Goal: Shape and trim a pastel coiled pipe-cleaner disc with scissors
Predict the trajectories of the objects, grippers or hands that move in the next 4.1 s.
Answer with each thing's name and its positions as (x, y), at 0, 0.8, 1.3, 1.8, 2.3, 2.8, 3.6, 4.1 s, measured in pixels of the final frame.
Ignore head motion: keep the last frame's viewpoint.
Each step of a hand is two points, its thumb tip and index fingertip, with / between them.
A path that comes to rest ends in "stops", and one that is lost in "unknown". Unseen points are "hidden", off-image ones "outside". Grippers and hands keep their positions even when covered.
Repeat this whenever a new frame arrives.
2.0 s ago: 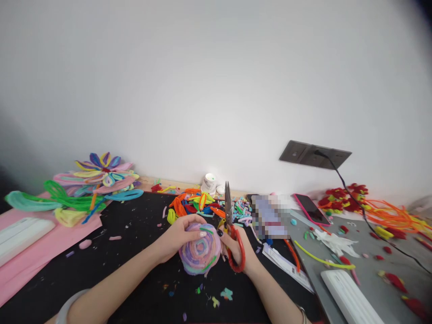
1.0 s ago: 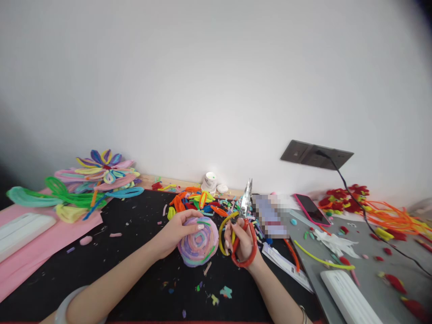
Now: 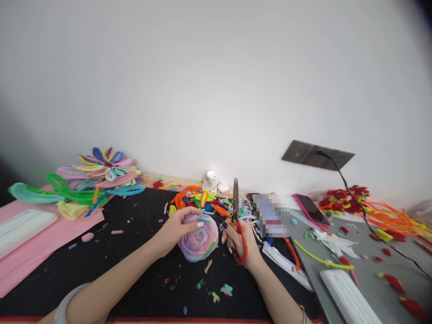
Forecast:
pastel coiled pipe-cleaner disc: (198, 238) (198, 242) (199, 247) (200, 250) (198, 247) (199, 240) (203, 236) (206, 219)
left hand: (203, 224)/(201, 217) (204, 229)/(203, 221) (206, 234)/(205, 226) (208, 237)/(208, 229) (205, 234)/(205, 225) (203, 227)/(202, 219) (204, 225)/(202, 221) (203, 219)/(207, 216)
right hand: (223, 224)/(226, 231) (221, 226)/(226, 232) (222, 227)/(227, 235) (217, 230)/(223, 236) (229, 221)/(225, 230) (225, 222)/(227, 228) (217, 233)/(224, 233) (225, 221)/(228, 226)

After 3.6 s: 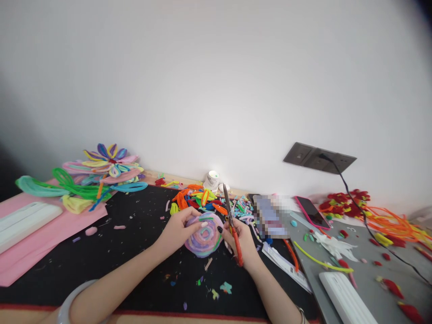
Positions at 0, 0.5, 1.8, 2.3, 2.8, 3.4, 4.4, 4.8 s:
pastel coiled pipe-cleaner disc: (204, 234) (208, 218) (196, 216) (197, 213) (193, 210) stops
red and yellow handled scissors: (231, 222) (240, 219) (226, 225) stops
left hand: (205, 223)/(203, 219) (205, 217)/(208, 214) (195, 206)/(194, 205) (194, 207)/(192, 206) (189, 204)/(189, 199) stops
right hand: (217, 232)/(225, 231) (226, 220)/(229, 225) (222, 234)/(233, 237) (223, 235)/(232, 237) (221, 236)/(230, 238) (219, 238)/(230, 240) (222, 238)/(232, 242) (221, 242)/(231, 244)

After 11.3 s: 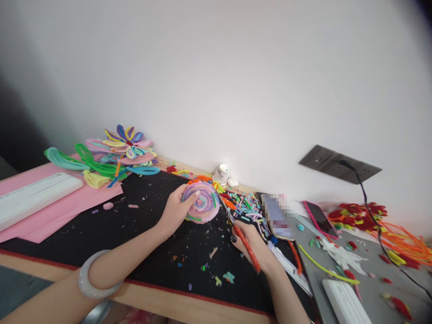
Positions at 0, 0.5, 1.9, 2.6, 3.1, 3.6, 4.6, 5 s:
pastel coiled pipe-cleaner disc: (201, 202) (201, 204) (205, 210) (204, 208) (201, 204) (202, 209) (201, 210) (202, 213)
left hand: (199, 193)/(198, 193) (198, 194)/(197, 195) (205, 199)/(205, 197) (205, 197)/(205, 195) (202, 193)/(200, 191) (204, 197)/(202, 194) (204, 198)/(202, 194) (206, 200)/(205, 196)

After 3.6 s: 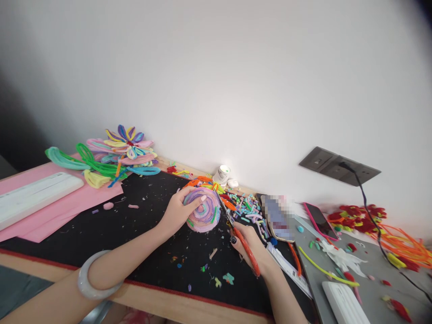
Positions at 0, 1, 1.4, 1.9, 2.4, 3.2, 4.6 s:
red and yellow handled scissors: (232, 224) (232, 223) (233, 226) (234, 227) (243, 218) (235, 220) (233, 223)
right hand: (228, 237)/(237, 243) (229, 240)/(237, 242) (228, 240)/(241, 243) (229, 238)/(244, 243) (236, 229)/(245, 235) (234, 232)/(242, 235) (230, 235)/(239, 239)

